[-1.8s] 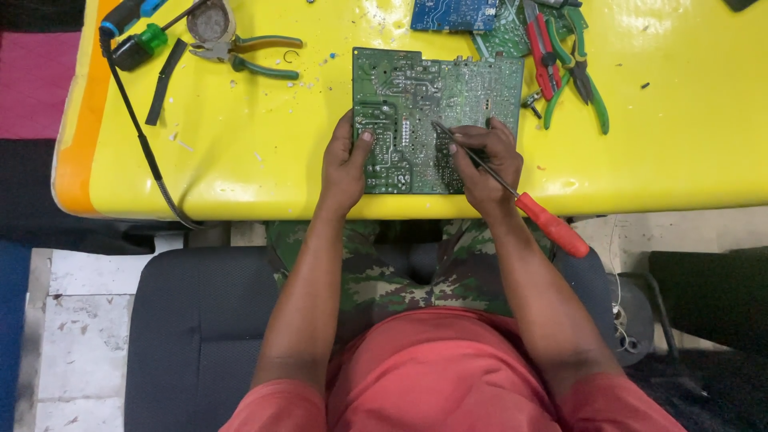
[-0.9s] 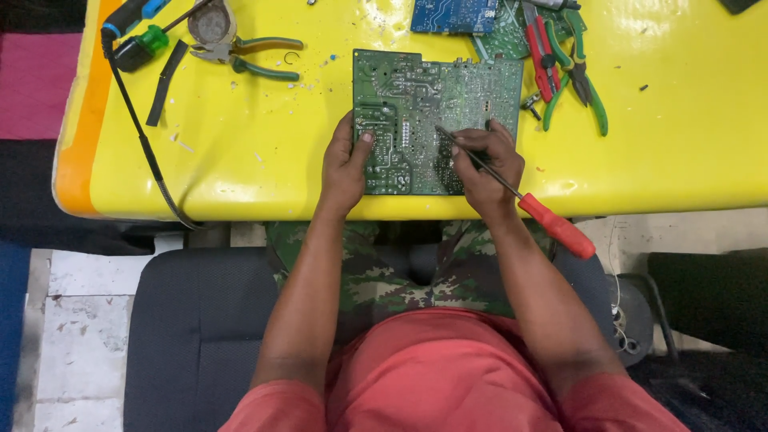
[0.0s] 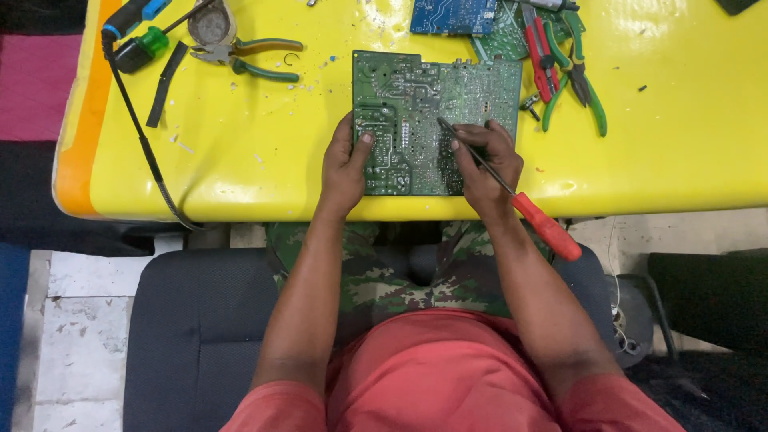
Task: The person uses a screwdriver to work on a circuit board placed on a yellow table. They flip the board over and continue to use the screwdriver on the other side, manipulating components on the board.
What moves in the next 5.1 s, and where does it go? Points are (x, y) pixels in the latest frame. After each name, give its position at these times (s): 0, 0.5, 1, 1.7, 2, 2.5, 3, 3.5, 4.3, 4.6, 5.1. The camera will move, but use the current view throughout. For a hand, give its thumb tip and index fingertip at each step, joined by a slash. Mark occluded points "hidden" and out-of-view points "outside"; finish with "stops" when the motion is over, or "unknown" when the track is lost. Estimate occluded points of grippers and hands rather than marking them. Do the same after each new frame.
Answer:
red-handled screwdriver: (509, 191) (508, 190) (522, 194) (521, 199) (519, 196) (525, 197) (527, 197) (531, 198) (529, 212) (533, 205) (525, 198)
right hand: (455, 140)/(459, 139) (455, 139)/(459, 139) (458, 147)/(463, 148) (455, 153)/(461, 156) (457, 150)/(462, 153) (454, 155)/(461, 158) (456, 155)/(464, 158) (473, 146)/(474, 138) (465, 156)/(470, 156) (462, 146)/(467, 147) (455, 146)/(459, 144)

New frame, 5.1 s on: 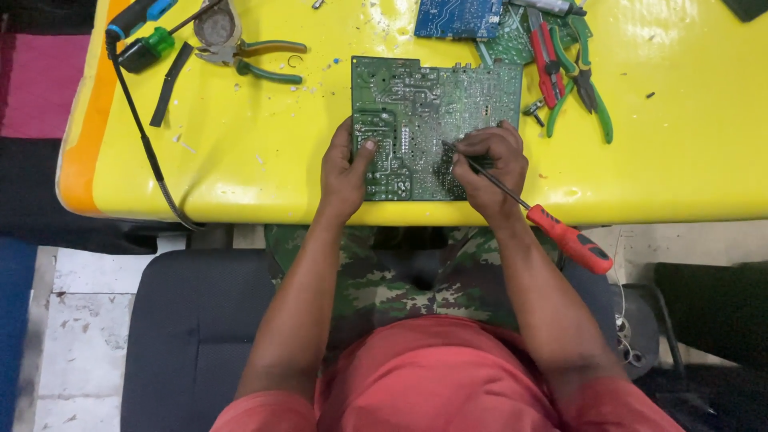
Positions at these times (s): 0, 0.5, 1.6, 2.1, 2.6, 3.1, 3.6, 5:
red-handled screwdriver: (527, 206) (530, 211) (518, 210) (529, 224) (571, 146) (563, 132) (552, 119) (533, 99)
right hand: (457, 153)/(461, 151) (463, 151)/(467, 151) (459, 147)/(464, 148) (456, 168)/(462, 163) (469, 141)/(478, 139) (472, 150)/(469, 157) (464, 156)/(477, 150) (465, 141)/(472, 136)

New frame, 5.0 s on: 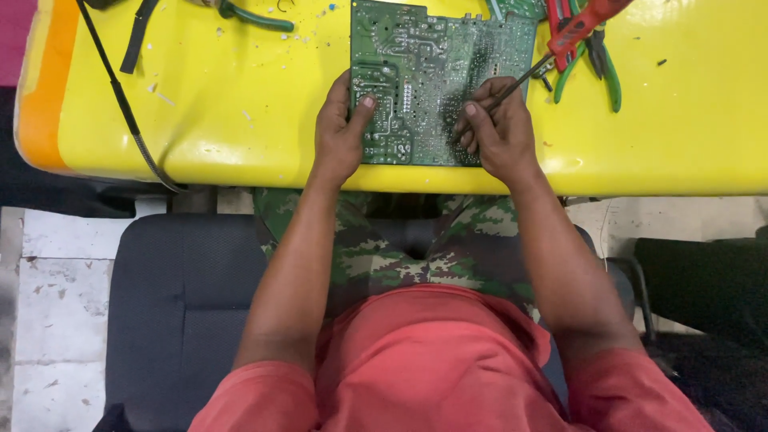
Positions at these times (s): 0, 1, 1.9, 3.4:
red-handled screwdriver: (547, 58) (557, 78) (558, 83) (520, 52)
right hand: (471, 102)/(478, 98) (466, 117)/(476, 112) (465, 115)/(473, 111) (451, 113)/(458, 107)

